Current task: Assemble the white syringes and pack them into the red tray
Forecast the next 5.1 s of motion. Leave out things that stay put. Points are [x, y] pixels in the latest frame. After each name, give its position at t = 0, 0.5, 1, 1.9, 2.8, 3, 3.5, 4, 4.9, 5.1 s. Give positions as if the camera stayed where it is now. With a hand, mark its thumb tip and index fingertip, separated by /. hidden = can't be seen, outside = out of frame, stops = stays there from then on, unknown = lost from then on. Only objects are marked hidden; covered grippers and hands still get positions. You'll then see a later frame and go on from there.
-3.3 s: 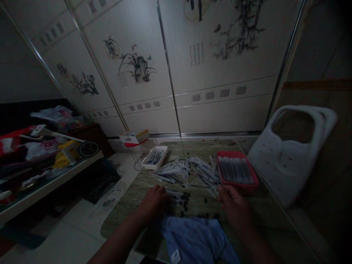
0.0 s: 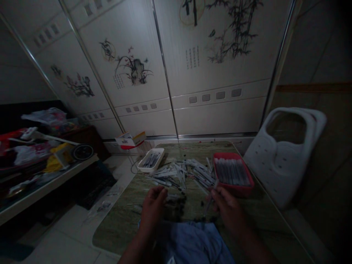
white translucent syringe barrel: hidden hidden [212, 204] [209, 202] [195, 201] stops
left hand: [168, 190]/[165, 190] [155, 184]/[154, 182] [158, 184]/[154, 183] [183, 189]/[183, 187] [183, 190]/[185, 194] [185, 191]/[186, 194] [185, 191]/[186, 194] [185, 192]/[186, 195] stops

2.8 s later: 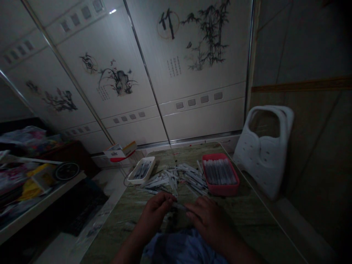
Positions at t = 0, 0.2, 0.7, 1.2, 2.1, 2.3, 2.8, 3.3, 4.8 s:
white translucent syringe barrel: [185, 208] [184, 208] [184, 209] [183, 209] [183, 210] [182, 209] [182, 210] [183, 209] [198, 208]
right hand: [190, 215]/[184, 207] [190, 215]/[184, 208] [190, 215]/[183, 209] [190, 215]/[183, 209] [189, 216]/[183, 211] [189, 216]/[183, 210] [189, 217]/[183, 212] [189, 216]/[183, 212] [194, 208]/[188, 203]

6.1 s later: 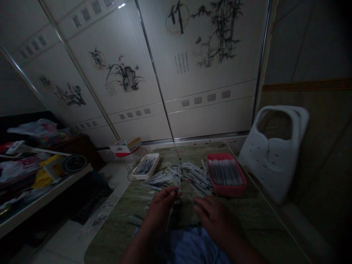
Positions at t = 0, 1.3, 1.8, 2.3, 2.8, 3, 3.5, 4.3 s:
white translucent syringe barrel: [202, 208] [192, 206] [193, 204] [195, 202] [196, 203] [196, 205] [196, 207] [195, 211]
small black end plug: [178, 191] [184, 199] [186, 198] [186, 196] hidden hidden hidden hidden
left hand: [175, 192]/[177, 189] [184, 201]/[185, 200] [184, 200]/[185, 196] [184, 195]/[187, 199] [187, 195]/[187, 198] [184, 193]/[185, 189] [183, 193]/[183, 191] [180, 197]/[181, 193]
right hand: [197, 207]/[192, 202] [196, 212]/[190, 207] [196, 211]/[190, 208] [198, 209]/[195, 208] [199, 206]/[198, 215] [198, 205]/[198, 215] unknown

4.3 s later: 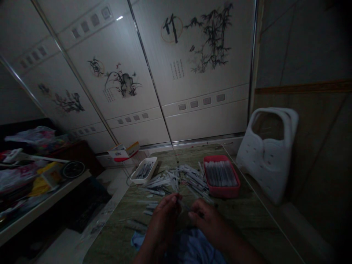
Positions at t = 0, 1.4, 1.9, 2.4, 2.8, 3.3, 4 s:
white translucent syringe barrel: [191, 213] [187, 212] [188, 215] [189, 216] [188, 215] [190, 217] [205, 206]
small black end plug: hidden [181, 205] [183, 207] [184, 208] [184, 207] [185, 210] [209, 188]
left hand: [175, 199]/[177, 196] [179, 203]/[182, 202] [181, 205]/[184, 205] [183, 207]/[186, 205] [180, 203]/[186, 206] [184, 207]/[188, 209] [163, 202]/[165, 203]
right hand: [190, 215]/[192, 216] [188, 218]/[189, 222] [190, 219]/[189, 230] [192, 217]/[189, 229] [191, 212]/[188, 226] [192, 217]/[189, 229] [207, 191]/[207, 195]

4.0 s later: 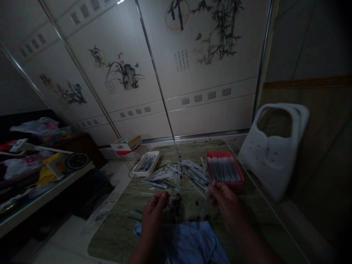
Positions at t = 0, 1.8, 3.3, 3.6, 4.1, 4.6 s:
white translucent syringe barrel: [207, 200] [209, 195] [206, 192] [205, 192] [201, 192] [198, 197]
small black end plug: [213, 183] [218, 183] [221, 183] [220, 183] [217, 186] hidden
clear syringe cap: hidden hidden [182, 202] [180, 202] [184, 200] [189, 200]
left hand: [166, 195]/[168, 196] [158, 189]/[156, 190] [181, 202]/[182, 196] [180, 200]/[179, 198] [183, 200]/[181, 201] [186, 201]/[186, 199]

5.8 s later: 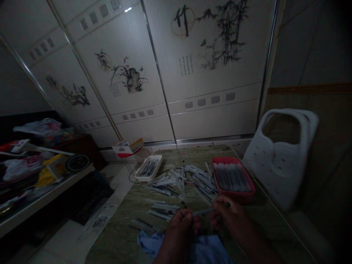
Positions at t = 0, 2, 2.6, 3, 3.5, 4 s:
white translucent syringe barrel: [203, 213] [204, 202] [217, 163] [220, 170] hidden hidden
clear syringe cap: [195, 214] [199, 198] [216, 156] [219, 163] hidden hidden
left hand: [192, 214]/[191, 214] [199, 194]/[199, 201] [221, 168]/[220, 173] [223, 172]/[219, 170] [225, 174]/[220, 170] [225, 219]/[228, 218]
right hand: [213, 202]/[213, 208] [214, 201]/[210, 207] [245, 188]/[237, 195] [245, 188]/[237, 195] [245, 188]/[238, 194] [218, 208]/[216, 199]

